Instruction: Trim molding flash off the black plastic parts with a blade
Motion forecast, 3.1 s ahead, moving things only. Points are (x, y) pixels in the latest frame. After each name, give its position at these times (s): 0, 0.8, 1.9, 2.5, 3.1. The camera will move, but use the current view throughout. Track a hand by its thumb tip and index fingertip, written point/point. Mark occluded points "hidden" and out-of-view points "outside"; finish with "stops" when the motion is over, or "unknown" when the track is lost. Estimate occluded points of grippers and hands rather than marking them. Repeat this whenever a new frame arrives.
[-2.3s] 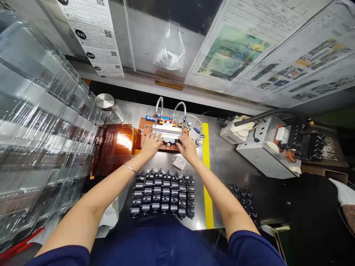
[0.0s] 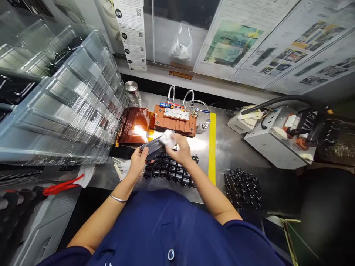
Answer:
long black plastic part: (155, 146) (156, 138) (75, 113) outside outside
small white wiping cloth: (168, 139) (151, 161) (182, 143) (179, 144) (179, 144)
left hand: (148, 147)/(147, 150) (140, 144)/(144, 147) (8, 112)/(18, 114) (50, 112)/(48, 93) (127, 143)/(129, 140)
right hand: (171, 144)/(173, 134) (154, 166)/(154, 154) (179, 139)/(184, 133) (139, 145)/(136, 139) (133, 143)/(132, 143)

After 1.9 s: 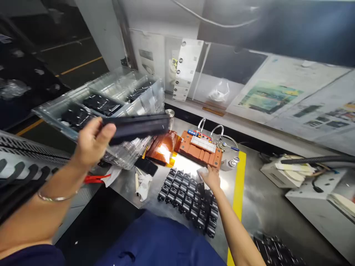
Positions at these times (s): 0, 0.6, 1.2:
long black plastic part: (133, 127) (81, 119) (81, 119)
left hand: (116, 124)/(114, 124) (128, 126)/(130, 114) (155, 158)/(156, 155)
right hand: (201, 169)/(207, 164) (161, 163)/(160, 156) (158, 159)/(157, 159)

